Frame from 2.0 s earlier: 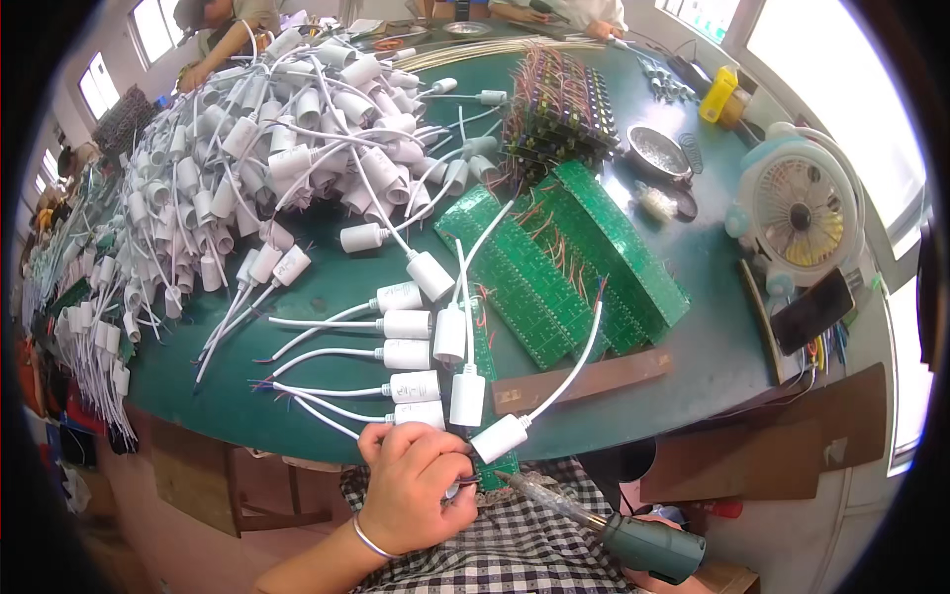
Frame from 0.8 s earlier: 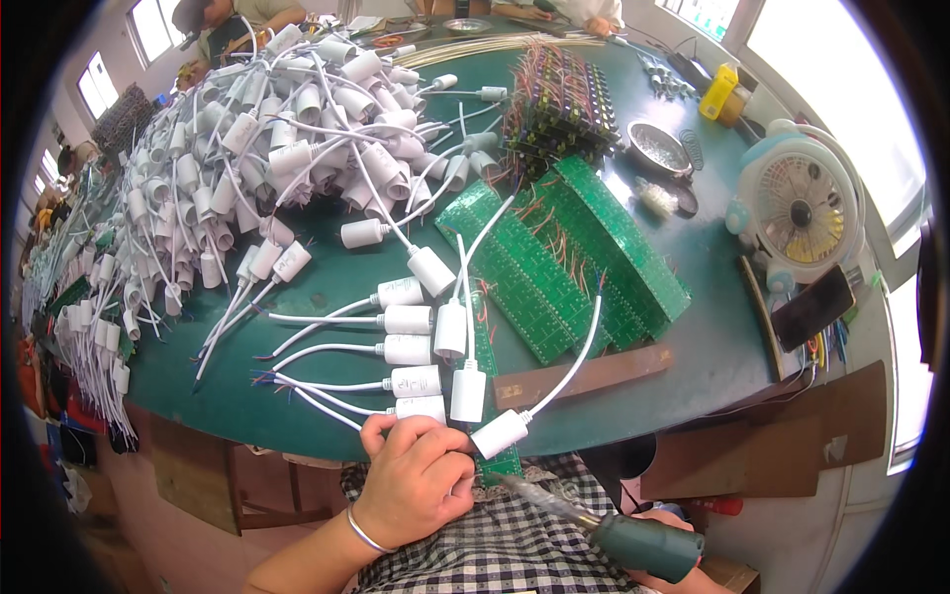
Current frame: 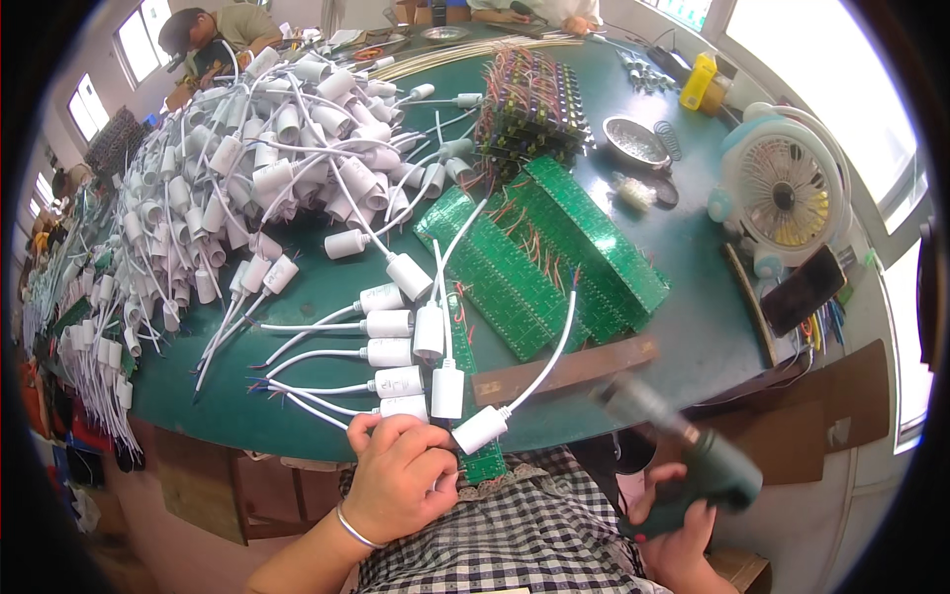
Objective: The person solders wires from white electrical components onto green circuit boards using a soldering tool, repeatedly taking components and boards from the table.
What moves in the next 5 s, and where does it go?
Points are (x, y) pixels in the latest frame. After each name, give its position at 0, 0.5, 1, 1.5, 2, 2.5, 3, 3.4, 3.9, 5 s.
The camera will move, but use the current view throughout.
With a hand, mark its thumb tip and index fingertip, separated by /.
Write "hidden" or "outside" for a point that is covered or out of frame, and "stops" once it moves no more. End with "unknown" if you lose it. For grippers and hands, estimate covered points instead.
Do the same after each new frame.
green soldering gun: (715, 468) (724, 432) (728, 415) (732, 381) hidden hidden hidden (782, 392) (755, 382) (738, 385)
green circuit board with white components attached: (468, 380) (464, 378) (460, 386) (286, 324) hidden (84, 295) stops
green circuit board strip: (484, 276) (484, 276) (484, 276) (484, 276) (484, 276) (484, 276) (484, 276) (484, 276) (480, 277) (416, 389)
left hand: (445, 479)/(445, 472) (512, 405)/(528, 358) (506, 472)/(542, 435) (243, 327)/(208, 273) unknown
right hand: (704, 498)/(665, 465) (717, 461)/(695, 422) (725, 439)/(707, 408) (730, 416)/(700, 400) (728, 389)/(689, 380) (728, 429)/(726, 386) (765, 368)/(746, 334) (776, 411)/(763, 378) (749, 403)/(728, 370) (732, 406)/(711, 370)

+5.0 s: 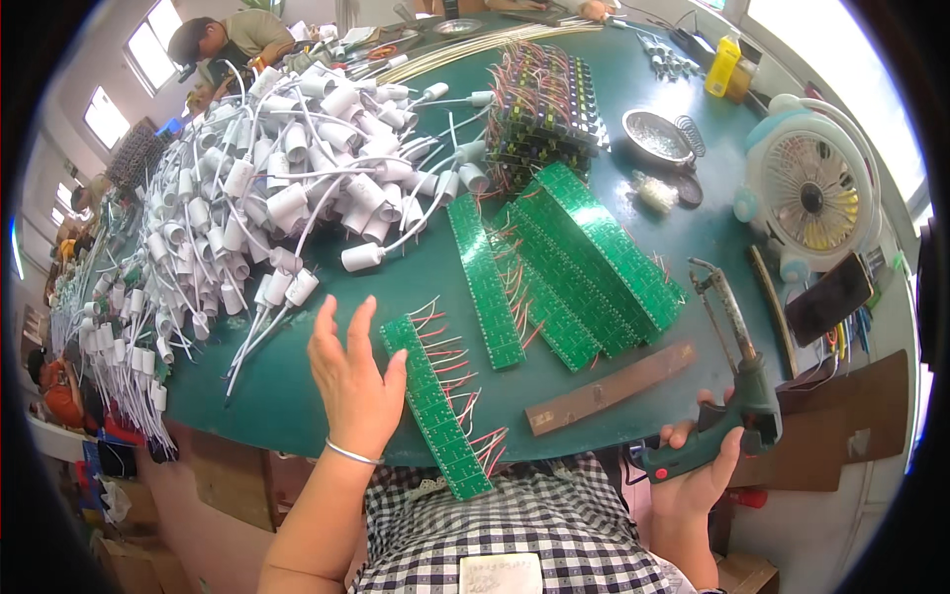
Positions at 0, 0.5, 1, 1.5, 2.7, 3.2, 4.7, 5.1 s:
green soldering gun: (753, 404) (763, 412) (727, 386) (716, 360) (544, 397) (536, 404) (554, 370) (542, 379)
flat brown metal bar: (612, 389) (609, 388) (546, 395) (506, 392) stops
white cylindrical component with cable: (301, 287) (301, 287) (301, 287) (303, 288) (364, 360) stops
left hand: (395, 357)/(370, 307) (555, 431)/(560, 389) (513, 427)/(511, 386) (330, 305)/(312, 279) (385, 361)/(382, 360) stops
right hand: (743, 426)/(727, 385) (751, 435)/(739, 393) (714, 410)/(700, 370) (707, 394)/(672, 357) (523, 428)/(517, 401) (521, 435)/(517, 416) (531, 409)/(524, 375) (525, 416)/(516, 388)

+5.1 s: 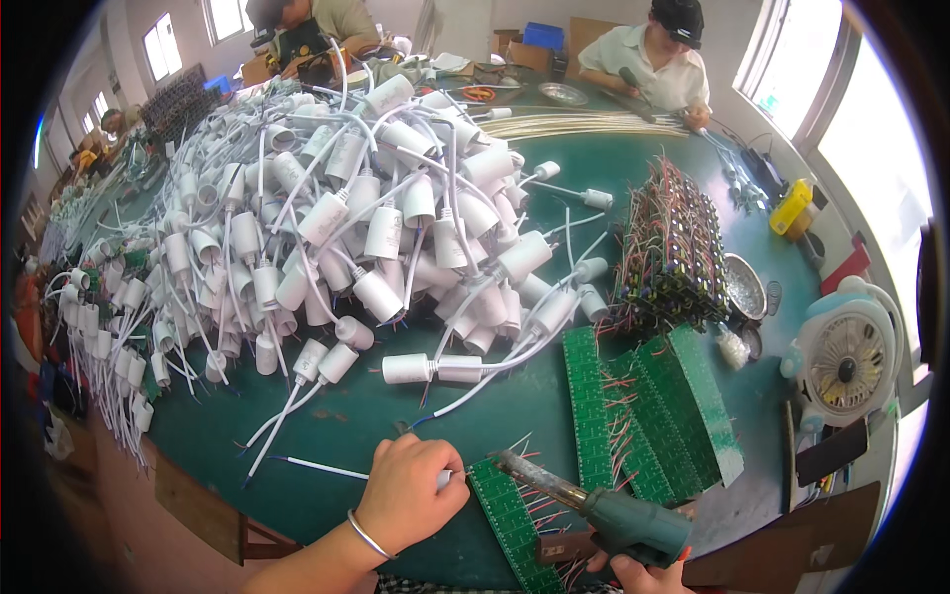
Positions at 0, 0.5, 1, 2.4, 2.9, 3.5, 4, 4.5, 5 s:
green soldering gun: (631, 524) (612, 535) (606, 536) (675, 513) (664, 512) (552, 533) (568, 511) (570, 515) (560, 522)
white cylindrical component with cable: (337, 362) (337, 362) (337, 362) (431, 523) (456, 540) (500, 572) (490, 569) (487, 571) (488, 560)
left hand: (456, 481)/(454, 476) (458, 478)/(451, 477) (457, 478)/(454, 477) (438, 518)/(441, 503) (472, 537)/(475, 525) (516, 572)/(522, 557) (518, 571)/(518, 557) (514, 568)/(511, 554) (507, 560)/(503, 550)
right hand: (612, 555)/(602, 528) (593, 561)/(595, 543) (589, 562)/(594, 535) (657, 555)/(640, 512) (633, 557)/(617, 520) (524, 569)/(538, 536) (527, 562)/(530, 542) (528, 557)/(533, 543) (516, 573)/(525, 548)

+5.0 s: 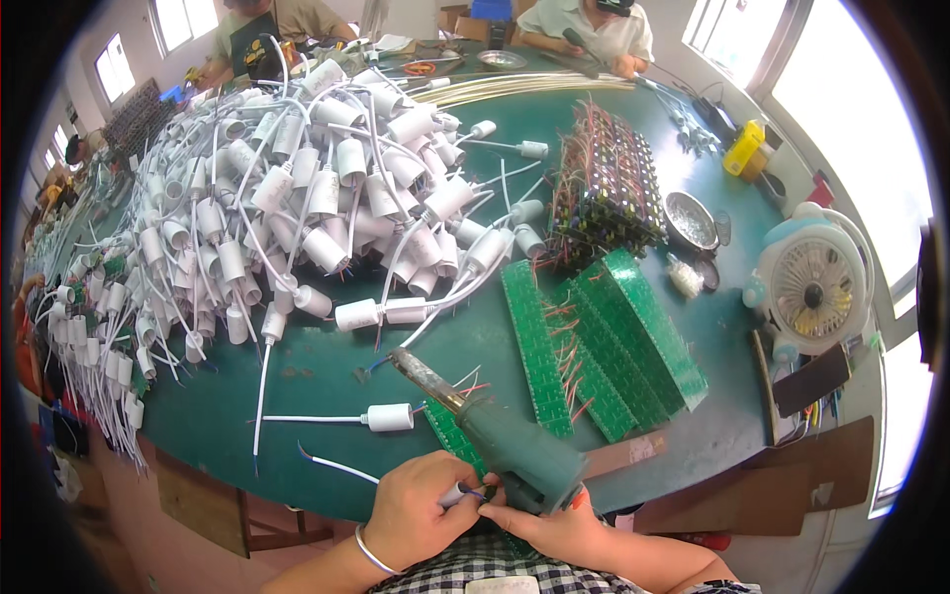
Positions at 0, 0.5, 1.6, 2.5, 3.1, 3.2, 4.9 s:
green soldering gun: (520, 453) (520, 447) (498, 485) (563, 374) (568, 362) (567, 363) (589, 494)
left hand: (474, 497)/(467, 486) (475, 502)/(470, 490) (475, 511)/(481, 487) (511, 482)/(512, 467) stops
right hand: (483, 508)/(489, 482) (487, 500)/(488, 475) (485, 514)/(498, 466) (531, 454)/(545, 435) (540, 448)/(542, 431) (541, 447)/(541, 435) (566, 521)/(577, 480)

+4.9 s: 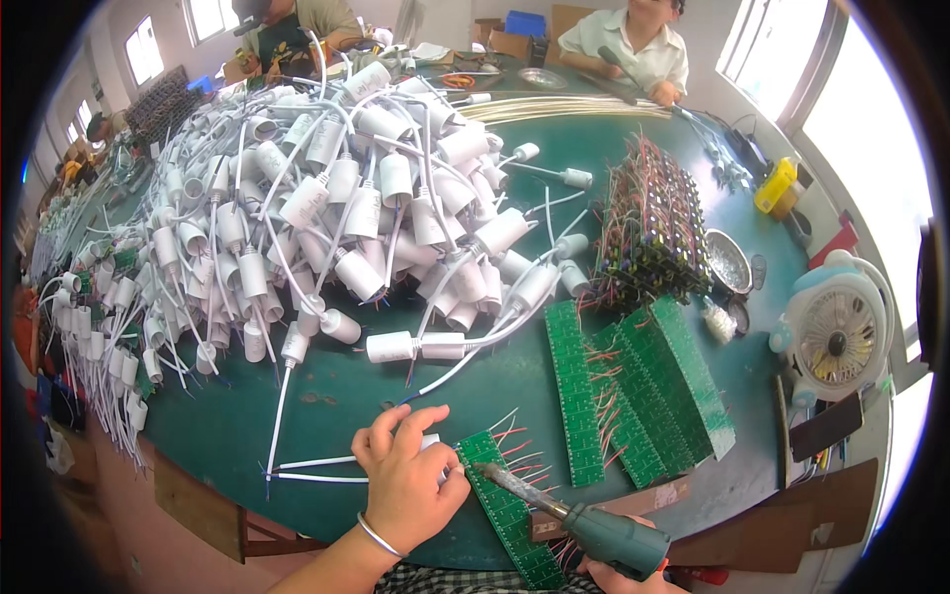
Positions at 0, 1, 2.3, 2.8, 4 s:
green soldering gun: (612, 538) (610, 536) (628, 527) (665, 487) (657, 474)
white cylindrical component with cable: hidden (438, 475) (431, 475) (438, 454) (438, 454)
white cylindrical component with cable: (295, 345) (295, 345) (295, 345) (295, 345) (386, 510)
right hand: (586, 563)/(601, 524) (584, 559)/(599, 524) (598, 547)/(597, 534) (601, 527)/(585, 511) (660, 540)/(643, 513)

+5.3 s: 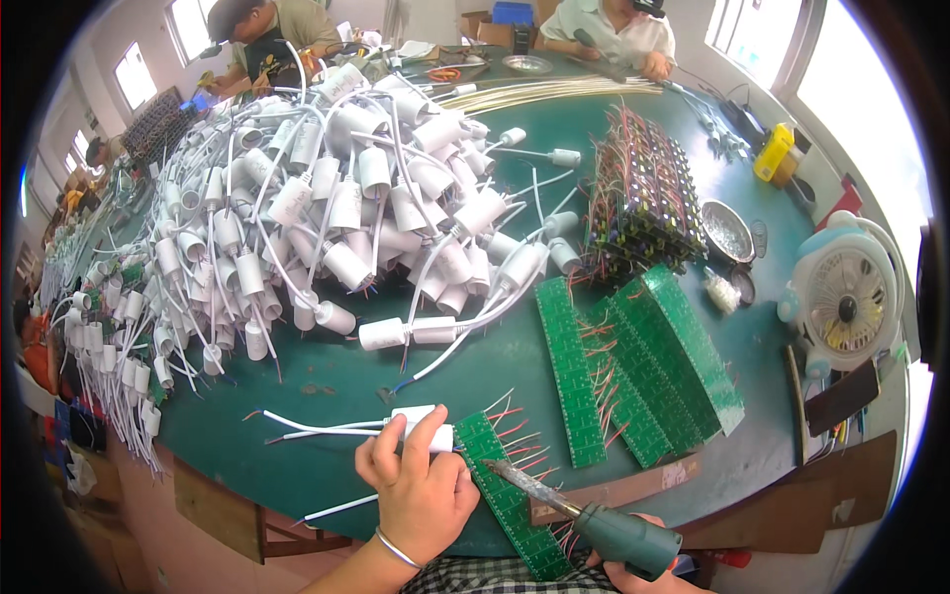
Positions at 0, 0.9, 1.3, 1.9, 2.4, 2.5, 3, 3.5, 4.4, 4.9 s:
green soldering gun: (623, 539) (613, 541) (626, 535) (617, 530) (650, 521) (647, 507) (663, 460) (678, 419) (710, 456) (722, 449)
white cylindrical component with cable: (414, 419) (414, 419) (414, 419) (414, 419) (414, 419) (414, 419) (414, 419) (421, 424) (461, 434) (461, 434)
white cylindrical component with cable: (445, 483) (446, 482) (446, 481) (446, 482) (447, 481) (434, 473) (457, 460) (473, 469) (429, 452) (429, 452)
left hand: (455, 477)/(452, 476) (455, 474)/(452, 475) (455, 474)/(453, 473) (457, 473)/(450, 477) (456, 473)/(453, 475) (456, 474)/(450, 475) (484, 461)/(470, 451) (460, 471)/(462, 455) (278, 367)/(268, 350) (312, 294)/(308, 299)
right hand: (596, 553)/(601, 528) (587, 564)/(610, 515) (598, 551)/(610, 518) (592, 550)/(600, 521) (608, 549)/(609, 516) (605, 534)/(596, 512) (596, 491)/(572, 460) (670, 479)/(654, 450) (680, 495)/(659, 469) (704, 492)/(682, 484)

